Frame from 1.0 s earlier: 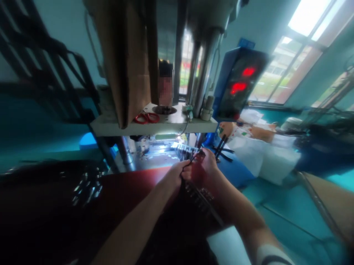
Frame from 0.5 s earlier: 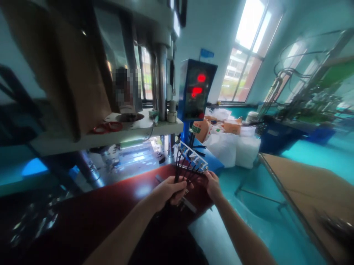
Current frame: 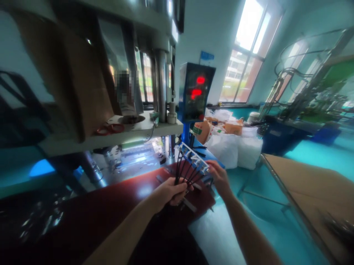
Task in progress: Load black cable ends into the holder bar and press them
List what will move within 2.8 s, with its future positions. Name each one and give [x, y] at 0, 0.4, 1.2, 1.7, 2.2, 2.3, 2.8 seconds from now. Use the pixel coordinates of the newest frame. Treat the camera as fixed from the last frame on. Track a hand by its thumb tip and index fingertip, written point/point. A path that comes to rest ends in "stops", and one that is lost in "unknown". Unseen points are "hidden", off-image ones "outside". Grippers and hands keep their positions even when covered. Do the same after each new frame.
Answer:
black metal holder bar: [194, 160] [214, 172] [175, 178] stops
black metal holder bar: [185, 201] [185, 201] [185, 201] [185, 201] [185, 201] [185, 201] [175, 190]
bunch of black cables: [179, 187] [189, 193] [120, 178] [19, 185] outside outside hidden
bunch of black cables: hidden hidden [133, 236] hidden hidden hidden [144, 215]
left hand: [190, 183]/[191, 190] [196, 197]/[195, 205] [126, 165]/[132, 171] [6, 166]/[26, 173] outside outside [72, 250]/[94, 211]
right hand: [205, 168]/[201, 167] [220, 162]/[219, 164] [192, 201]/[185, 194] [128, 233]/[124, 234] [133, 232]/[122, 236] [129, 234]/[119, 236] [191, 207]/[184, 196]

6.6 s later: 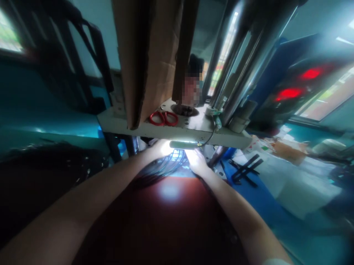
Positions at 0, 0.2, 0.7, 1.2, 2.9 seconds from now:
left hand: [177, 150]/[177, 149] [185, 158]/[186, 151] [186, 156]/[185, 150] [171, 151]/[171, 142] [159, 147]/[164, 143]
right hand: [191, 156]/[185, 151] [188, 156]/[186, 152] [189, 157]/[185, 151] [189, 152]/[182, 150] [192, 148]/[190, 148]

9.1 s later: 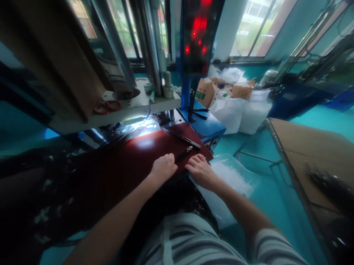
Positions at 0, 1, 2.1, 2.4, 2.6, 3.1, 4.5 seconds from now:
black metal holder bar: [184, 139] [184, 139] [172, 145] [174, 143] [172, 144] [171, 145] [163, 150]
bunch of black cables: [176, 160] [173, 169] [163, 161] [169, 166] [168, 165] [167, 162] [162, 160]
left hand: [172, 163]/[172, 162] [183, 155]/[181, 161] [172, 158]/[169, 162] [175, 163]/[175, 168] [174, 161]/[176, 169] [174, 161]/[176, 168] [172, 160]/[168, 165]
right hand: [190, 168]/[187, 169] [169, 143]/[160, 148] [176, 148]/[172, 154] [179, 148]/[173, 153] [178, 150]/[171, 155] [175, 150]/[170, 156] [169, 155]/[165, 148]

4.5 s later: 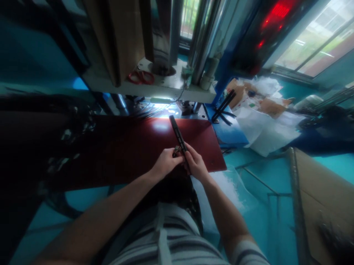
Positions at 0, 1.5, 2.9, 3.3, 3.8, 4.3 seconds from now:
bunch of black cables: [176, 154] [173, 157] [170, 156] [170, 160] [169, 159] [166, 158]
left hand: [186, 157]/[181, 161] [179, 149]/[179, 152] [179, 151]/[173, 154] [171, 141]/[170, 147] [175, 146]/[172, 148] [162, 137]/[161, 139]

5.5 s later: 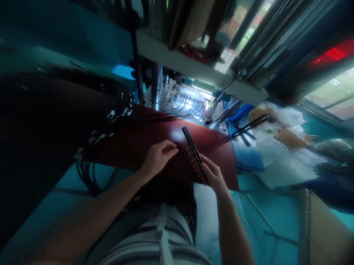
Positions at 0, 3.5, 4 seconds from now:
black metal holder bar: [195, 155] [203, 164] hidden
black metal holder bar: [191, 96] [196, 103] [216, 118]
bunch of black cables: [170, 113] [190, 134] [201, 147]
left hand: [177, 149]/[174, 150] [195, 130]/[197, 135] [210, 152]/[206, 157]
right hand: [202, 163]/[197, 154] [218, 107]/[216, 110] [239, 130]/[236, 132]

